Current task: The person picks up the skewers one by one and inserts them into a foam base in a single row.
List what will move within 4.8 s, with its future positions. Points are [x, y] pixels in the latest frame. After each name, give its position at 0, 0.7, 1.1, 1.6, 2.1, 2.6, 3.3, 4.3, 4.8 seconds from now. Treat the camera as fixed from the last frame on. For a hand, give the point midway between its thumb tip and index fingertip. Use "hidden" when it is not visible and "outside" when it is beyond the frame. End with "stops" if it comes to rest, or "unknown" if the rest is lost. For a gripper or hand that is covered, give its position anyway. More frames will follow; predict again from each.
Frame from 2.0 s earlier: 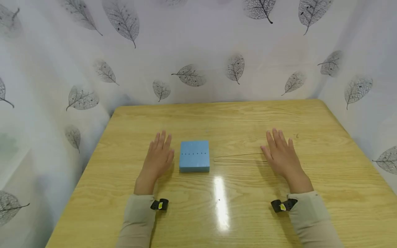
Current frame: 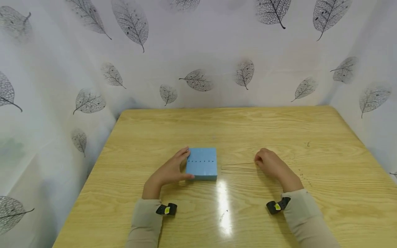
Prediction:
thin wooden skewer: [249, 163] [250, 159] [247, 144] [239, 137] [226, 135] [211, 134] [198, 138] [189, 142] [188, 146]
right hand: [256, 162] [260, 160] [257, 150] [244, 145] [227, 144] [210, 145] [194, 149] [187, 153] [186, 157]

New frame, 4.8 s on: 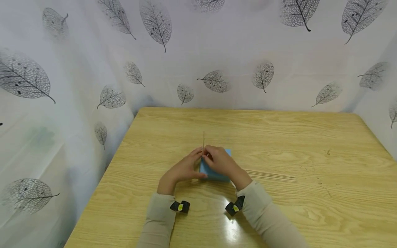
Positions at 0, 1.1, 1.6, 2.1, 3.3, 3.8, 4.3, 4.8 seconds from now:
thin wooden skewer: [266, 172] [266, 172] [266, 172] [266, 172] [266, 172] [269, 172] [268, 169] [270, 163]
right hand: [202, 156] [222, 156] [248, 156] [271, 158] [279, 171] [274, 171] [273, 170] [277, 166]

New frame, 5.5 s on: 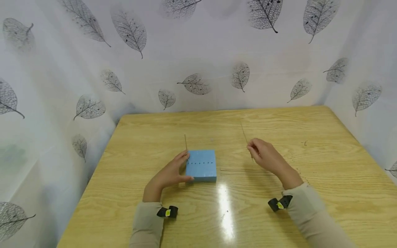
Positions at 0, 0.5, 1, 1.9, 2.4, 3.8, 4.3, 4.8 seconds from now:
thin wooden skewer: [247, 143] [234, 138] [220, 137] [195, 141] [191, 144] [190, 148] stops
right hand: [248, 149] [232, 147] [219, 146] [194, 151] [189, 154] [191, 159] [202, 157] [214, 157]

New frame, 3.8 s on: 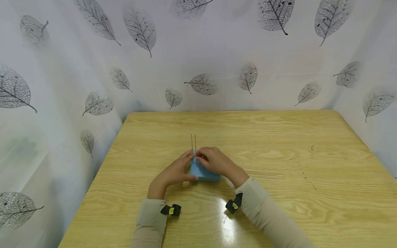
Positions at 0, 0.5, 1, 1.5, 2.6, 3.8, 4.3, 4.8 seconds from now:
thin wooden skewer: [254, 172] [254, 172] [254, 172] [254, 172] [254, 172] [255, 171] [255, 168] [257, 160]
right hand: [196, 158] [208, 157] [220, 157] [235, 155] [263, 160] [261, 169] [260, 169] [264, 162]

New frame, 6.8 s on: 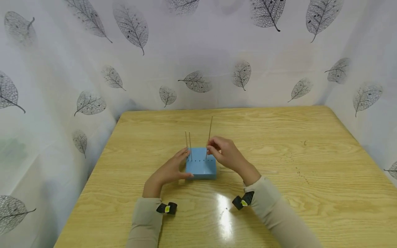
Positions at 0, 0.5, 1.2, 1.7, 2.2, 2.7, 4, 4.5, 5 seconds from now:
thin wooden skewer: [209, 138] [201, 140] [196, 144] [195, 148] stops
right hand: [207, 149] [199, 150] [194, 154] [194, 157] [195, 157] [211, 156] [252, 155] [256, 161] [255, 166]

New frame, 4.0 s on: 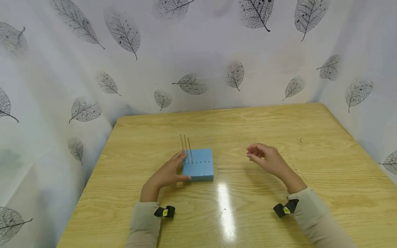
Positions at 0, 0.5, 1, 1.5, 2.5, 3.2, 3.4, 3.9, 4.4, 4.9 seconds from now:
thin wooden skewer: [246, 169] [246, 169] [246, 169] [247, 168] [241, 152] [231, 140] [227, 139] [213, 140] [205, 140] [198, 141]
right hand: [247, 154] [251, 160] [251, 165] [250, 167] [247, 156] [231, 150] [226, 149] [212, 150] [203, 151] [196, 150]

